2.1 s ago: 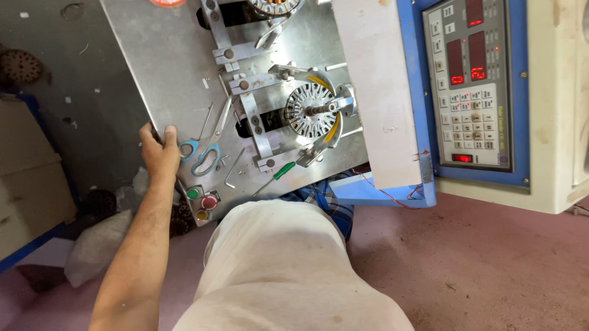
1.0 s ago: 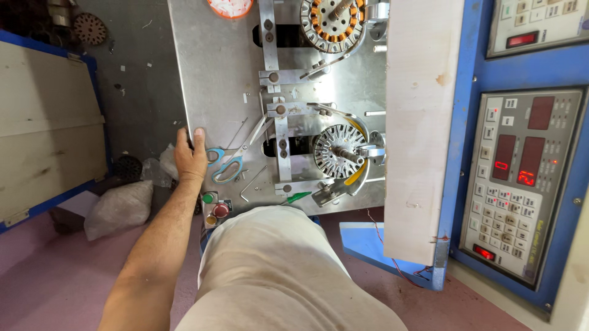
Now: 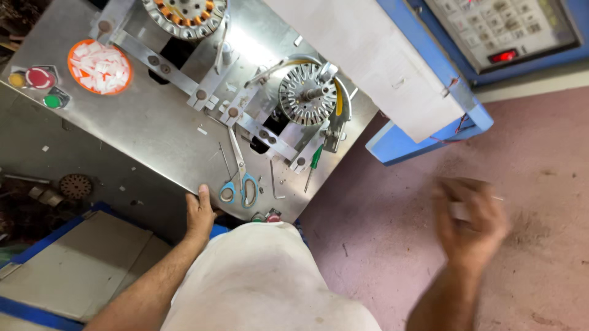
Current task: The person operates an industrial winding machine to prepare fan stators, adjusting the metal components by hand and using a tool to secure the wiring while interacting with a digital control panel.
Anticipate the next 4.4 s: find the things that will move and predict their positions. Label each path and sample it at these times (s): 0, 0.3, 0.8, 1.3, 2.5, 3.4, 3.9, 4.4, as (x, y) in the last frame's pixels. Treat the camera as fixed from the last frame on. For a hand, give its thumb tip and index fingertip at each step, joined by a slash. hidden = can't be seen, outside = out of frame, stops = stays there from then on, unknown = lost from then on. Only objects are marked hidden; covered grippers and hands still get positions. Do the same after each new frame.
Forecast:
blue-handled scissors: (240, 171) (240, 171) (288, 163) (242, 145) stops
large metal hex key: (221, 123) (221, 123) (221, 123) (271, 128) (289, 119) (295, 118) hidden hidden
left hand: (206, 182)/(207, 189) (234, 183)/(224, 197) (241, 160)/(234, 155) (229, 156)/(225, 150) (322, 69)/(321, 72) (340, 23)/(339, 24) (345, 24)/(344, 25) (349, 24)/(348, 26)
right hand: (412, 180)/(416, 183) (298, 183)/(302, 177) (290, 172)/(300, 161) (268, 151)/(273, 139) (318, 118)/(316, 110) (322, 110)/(316, 109) (320, 103)/(318, 103) (319, 96)/(317, 99)

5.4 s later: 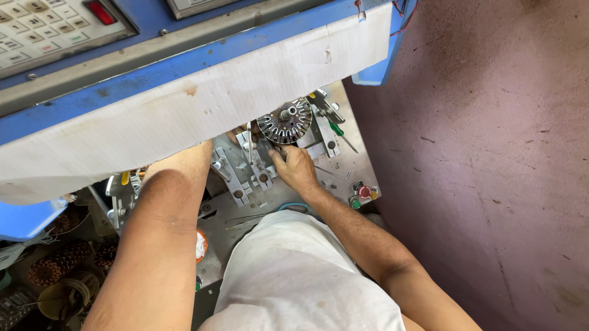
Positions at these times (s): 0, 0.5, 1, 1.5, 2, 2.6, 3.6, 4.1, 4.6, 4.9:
large metal hex key: (278, 151) (286, 164) (274, 152) (273, 154) (292, 163) (309, 172) (355, 159) (326, 28) (316, 28) (320, 12)
left hand: (210, 84)/(210, 82) (210, 83)/(209, 81) (212, 78)/(211, 77) (213, 77)/(212, 76) (244, 98)/(243, 98) (246, 110)/(244, 111) (254, 100)/(247, 100) (264, 69)/(252, 66) (257, 72)/(244, 68) (261, 94)/(247, 86)
right hand: (269, 151)/(274, 152) (275, 148)/(269, 152) (278, 176)/(278, 155) (272, 163)/(277, 160) (298, 173)/(301, 167) (314, 182)/(315, 174) (346, 155)/(342, 145) (323, 24)/outside (327, 11)/outside (319, 7)/outside

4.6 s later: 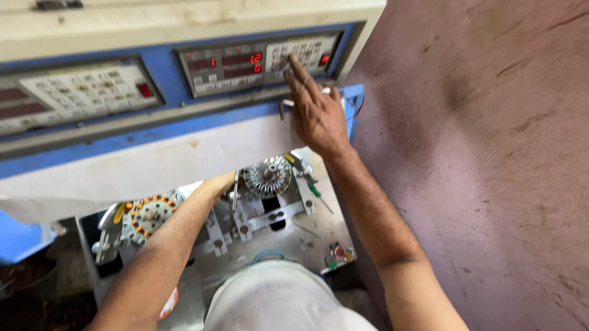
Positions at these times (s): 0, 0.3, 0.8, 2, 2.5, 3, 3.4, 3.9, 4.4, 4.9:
left hand: (248, 131)/(239, 127) (249, 148)/(239, 141) (244, 150)/(234, 144) (245, 153)/(233, 144) unknown

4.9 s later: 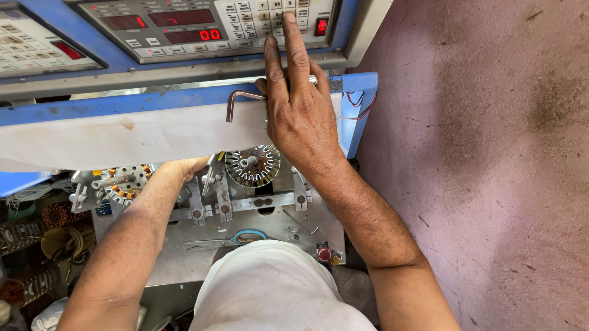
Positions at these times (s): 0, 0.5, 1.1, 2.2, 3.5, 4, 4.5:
large metal hex key: (248, 95) (248, 96) (248, 93) (249, 217) (232, 182) (229, 191) (229, 187)
right hand: (269, 81)/(271, 42) (267, 82)/(268, 42) (268, 81)/(269, 42) (240, 220)/(242, 206) (236, 169)/(229, 174) (231, 165)/(226, 166) (230, 163)/(225, 166)

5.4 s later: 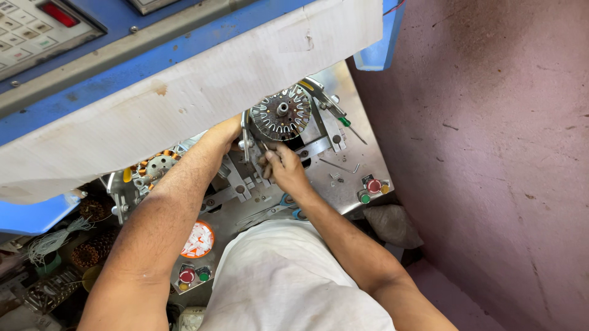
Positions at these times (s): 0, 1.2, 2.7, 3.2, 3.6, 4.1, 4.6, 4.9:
large metal hex key: (268, 150) hidden (269, 179) (268, 151) (268, 154) (273, 150) (268, 155) (268, 149)
left hand: (253, 101)/(253, 113) (246, 98)/(236, 100) (248, 99)/(243, 100) (251, 96)/(249, 99) (252, 100)/(250, 103) (255, 101)/(252, 104) (253, 103)/(247, 104) (257, 101)/(258, 107)
right hand: (264, 152)/(263, 149) (242, 163)/(252, 125) (257, 137)/(254, 150) (267, 156)/(260, 150) (267, 160)/(263, 159) (271, 157)/(270, 162) (262, 156)/(266, 164) (263, 158)/(269, 163)

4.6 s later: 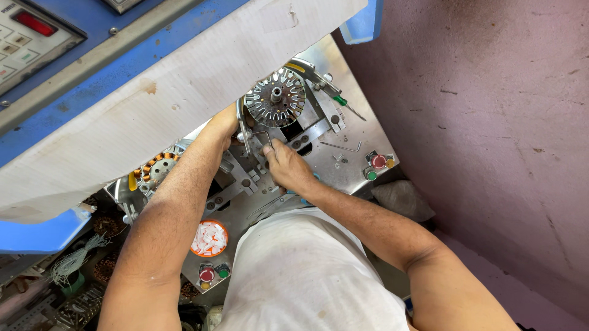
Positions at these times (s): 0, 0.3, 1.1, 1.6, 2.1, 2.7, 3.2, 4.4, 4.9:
large metal hex key: (271, 144) (269, 138) (279, 137) (270, 138) (272, 144) (276, 138) (261, 149) (270, 127) (267, 138)
left hand: (247, 94)/(242, 97) (251, 91)/(253, 98) (251, 96)/(257, 106) (248, 93)/(256, 106) (248, 95)/(247, 97) (249, 97)/(251, 103) unknown
right hand: (265, 146)/(270, 154) (265, 148)/(273, 153) (276, 146)/(279, 136) (269, 145)/(272, 144) (265, 145)/(270, 146) (272, 147)/(272, 147) (256, 150)/(257, 139) (256, 128)/(256, 130) (252, 144)/(256, 121)

